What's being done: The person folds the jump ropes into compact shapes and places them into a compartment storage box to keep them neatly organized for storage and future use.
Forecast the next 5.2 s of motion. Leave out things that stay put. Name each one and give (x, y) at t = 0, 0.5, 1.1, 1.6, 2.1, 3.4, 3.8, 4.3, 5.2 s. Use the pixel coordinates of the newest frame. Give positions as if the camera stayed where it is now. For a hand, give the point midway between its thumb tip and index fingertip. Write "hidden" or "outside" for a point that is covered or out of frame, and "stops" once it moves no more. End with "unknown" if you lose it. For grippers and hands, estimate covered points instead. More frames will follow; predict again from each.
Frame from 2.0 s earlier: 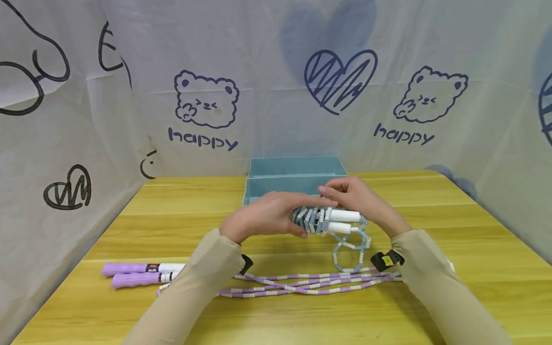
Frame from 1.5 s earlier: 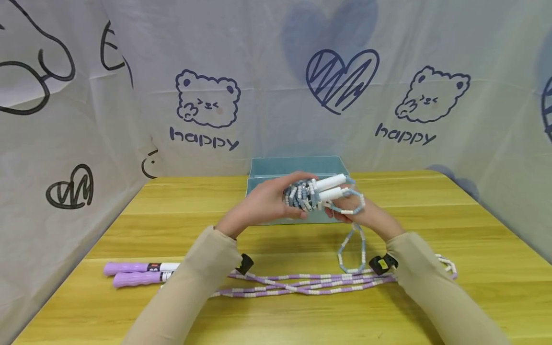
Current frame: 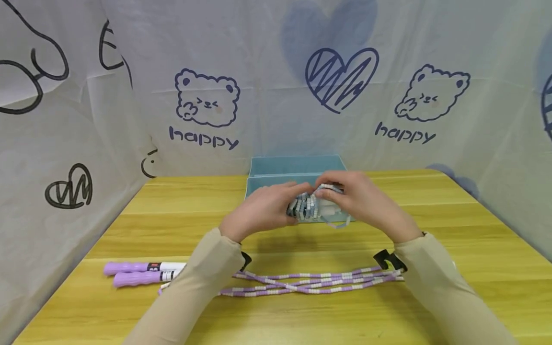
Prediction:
blue and white beaded jump rope: (307, 206) (316, 215) (311, 204) (300, 189) (301, 190) (300, 193) (299, 194) (294, 187) (296, 180)
left hand: (304, 205) (317, 210) (311, 205) (301, 188) (304, 190) (302, 189) (302, 189) (297, 181) (296, 180)
right hand: (311, 194) (320, 187) (324, 175) (321, 174) (323, 177) (320, 182) (322, 182) (324, 177) (325, 174)

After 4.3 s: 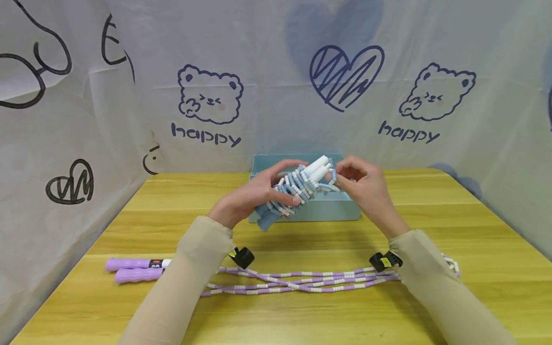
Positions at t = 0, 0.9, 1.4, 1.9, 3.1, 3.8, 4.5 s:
blue and white beaded jump rope: (298, 186) (299, 179) (300, 174) (302, 176) (323, 189) (334, 186) (334, 193)
left hand: (301, 181) (300, 179) (301, 175) (303, 177) (318, 178) (331, 207) (335, 221)
right hand: (327, 177) (328, 174) (318, 177) (319, 178) (312, 171) (329, 160) (323, 162)

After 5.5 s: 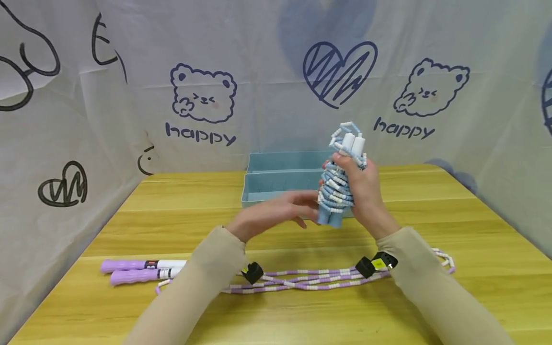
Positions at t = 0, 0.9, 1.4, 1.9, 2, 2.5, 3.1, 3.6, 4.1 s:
blue and white beaded jump rope: (336, 186) (339, 183) (343, 183) (345, 165) (342, 160) (303, 119) (277, 154) (275, 165) (274, 168)
left hand: (319, 203) (257, 174) stops
right hand: (329, 156) (328, 157) (333, 157) (342, 146) (338, 141) (303, 129) (281, 158) (278, 166) (279, 167)

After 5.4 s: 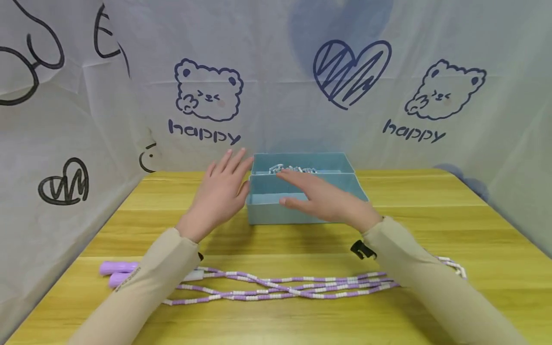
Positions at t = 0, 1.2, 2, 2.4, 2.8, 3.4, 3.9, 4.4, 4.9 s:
purple and white beaded jump rope: (281, 287) (258, 286) (260, 283) (261, 282) (261, 269) (261, 237) (273, 211) (280, 179) (291, 146)
left hand: (252, 171) (207, 268) (201, 264) (204, 258) (204, 252) (214, 237) (230, 222) (226, 202) (249, 166)
right hand: (277, 186) (269, 274) (273, 279) (276, 279) (277, 267) (288, 240) (308, 209) (336, 182) (348, 168)

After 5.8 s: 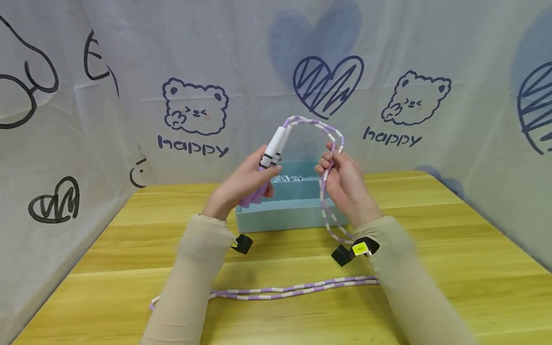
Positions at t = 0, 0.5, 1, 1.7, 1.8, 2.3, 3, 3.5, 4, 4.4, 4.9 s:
purple and white beaded jump rope: (283, 134) (304, 165) (304, 171) (296, 167) (296, 167) (300, 177) (297, 184) (300, 184) (300, 191) (297, 181) (297, 188)
left hand: (278, 165) (301, 181) (299, 195) (282, 181) (281, 181) (276, 189) (273, 191) (281, 196) (295, 204) (281, 200) (288, 202)
right hand: (326, 146) (308, 152) (296, 155) (302, 160) (302, 159) (310, 151) (330, 163) (334, 158) (310, 155) (328, 149) (314, 158)

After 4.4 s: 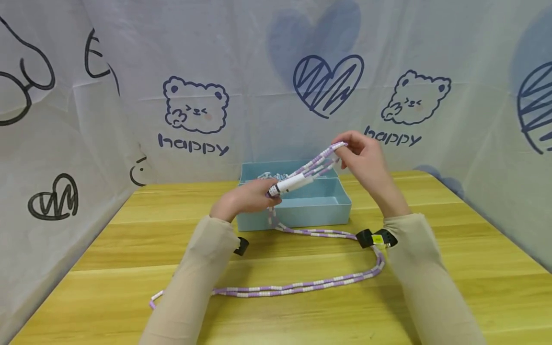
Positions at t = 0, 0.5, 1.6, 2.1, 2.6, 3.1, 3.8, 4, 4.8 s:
purple and white beaded jump rope: (297, 180) (297, 187) (291, 184) (293, 192) (293, 187) (294, 169) (299, 164) (297, 168) (291, 192)
left hand: (280, 199) (288, 200) (286, 195) (292, 199) (285, 201) (284, 188) (294, 183) (290, 184) (296, 206)
right hand: (328, 148) (314, 157) (298, 163) (290, 189) (296, 179) (287, 200) (276, 211) (283, 212) (285, 189)

